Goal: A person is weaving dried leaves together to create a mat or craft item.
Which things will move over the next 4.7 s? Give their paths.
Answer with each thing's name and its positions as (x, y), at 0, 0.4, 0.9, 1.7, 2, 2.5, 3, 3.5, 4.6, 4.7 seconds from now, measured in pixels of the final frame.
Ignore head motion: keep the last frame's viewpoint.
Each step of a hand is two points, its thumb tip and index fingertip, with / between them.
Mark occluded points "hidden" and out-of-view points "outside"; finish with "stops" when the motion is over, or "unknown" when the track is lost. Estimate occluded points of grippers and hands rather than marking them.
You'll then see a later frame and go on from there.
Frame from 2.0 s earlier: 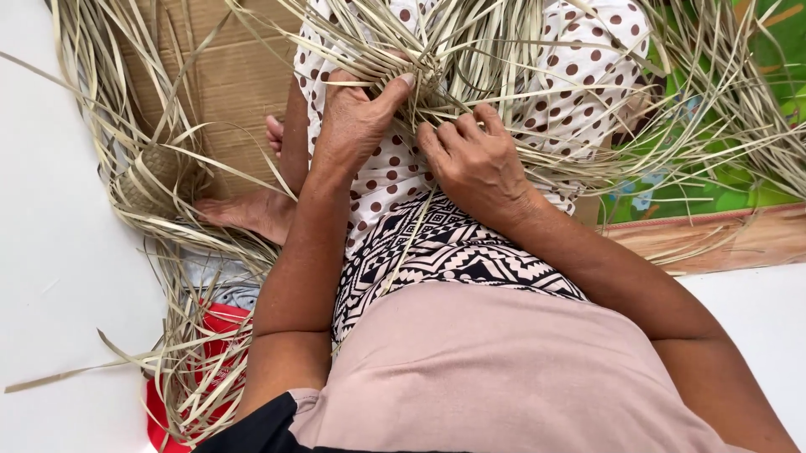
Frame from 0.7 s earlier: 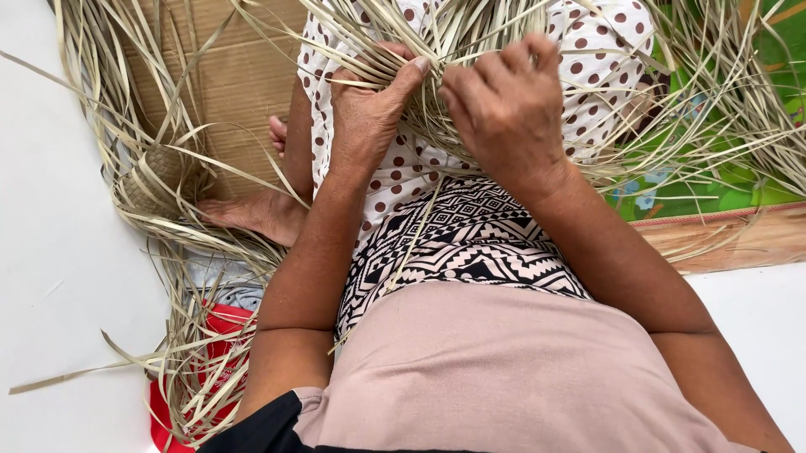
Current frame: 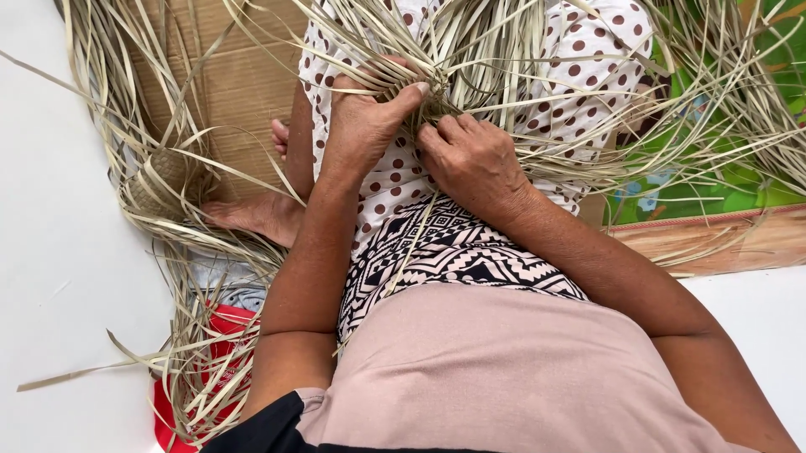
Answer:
partly woven dried-leaf craft with long loose strands: (426, 91) (425, 87) (428, 89) (439, 103) (428, 90) (429, 86) (421, 89) (411, 90) (407, 84) (407, 84)
left hand: (420, 90)/(417, 75) (423, 89)/(417, 69) (434, 92)/(407, 68) (442, 109)/(419, 99) (424, 83)/(422, 114) (412, 92)/(402, 78) (414, 99)/(413, 87) (385, 84)/(390, 84) stops
right hand: (427, 140)/(431, 131) (449, 74)/(435, 70) (438, 70)/(438, 60) (270, 221)/(268, 217) (433, 109)/(435, 93) (450, 86)/(456, 68) (438, 84)/(428, 71) (437, 103)/(446, 102) (469, 187)/(421, 149) (483, 198)/(427, 157)

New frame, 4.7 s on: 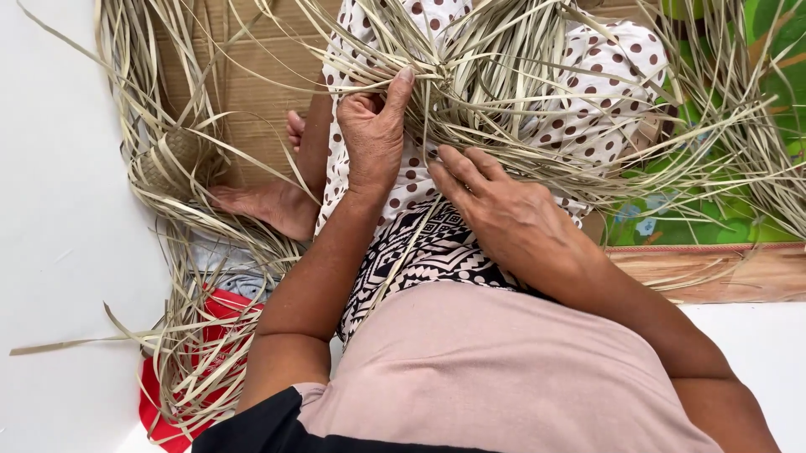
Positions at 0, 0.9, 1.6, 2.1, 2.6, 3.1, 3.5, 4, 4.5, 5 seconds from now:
partly woven dried-leaf craft with long loose strands: (426, 86) (443, 94) (450, 92) (447, 83) (449, 83) (439, 87) (443, 82) (443, 78) stops
left hand: (407, 78)/(411, 86) (431, 93)/(427, 93) (428, 100)/(429, 91) (435, 74)/(412, 108) (425, 74)/(417, 69) (413, 64)/(414, 83) (417, 64)/(412, 93) (423, 77)/(400, 108) (427, 81)/(411, 110) (433, 87)/(401, 123)
right hand: (490, 204)/(439, 159) (469, 88)/(462, 90) (512, 79)/(509, 74) unknown

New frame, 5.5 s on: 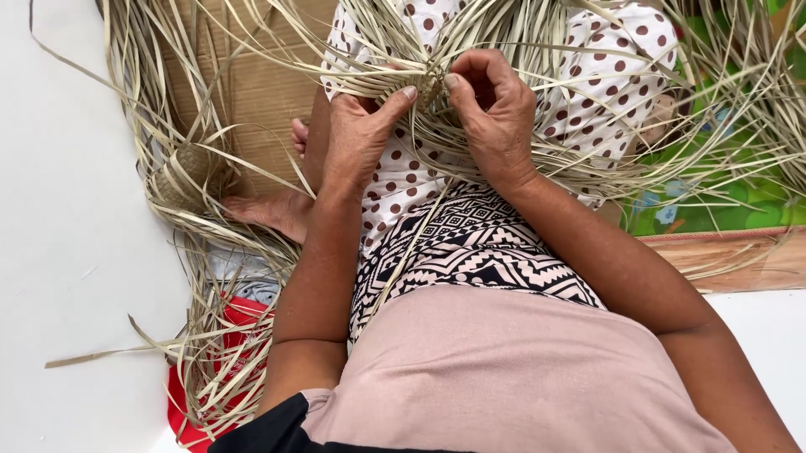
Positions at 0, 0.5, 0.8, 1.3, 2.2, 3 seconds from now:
left hand: (409, 95)/(407, 83) (407, 96)/(405, 92) (406, 96)/(407, 87) (399, 95)/(402, 100) (410, 98)/(409, 83) (412, 101)/(410, 94)
right hand: (449, 82)/(450, 74) (438, 98)/(433, 95) (429, 131)/(424, 117) (437, 131)/(425, 115) (437, 80)/(428, 75) (743, 6)/outside

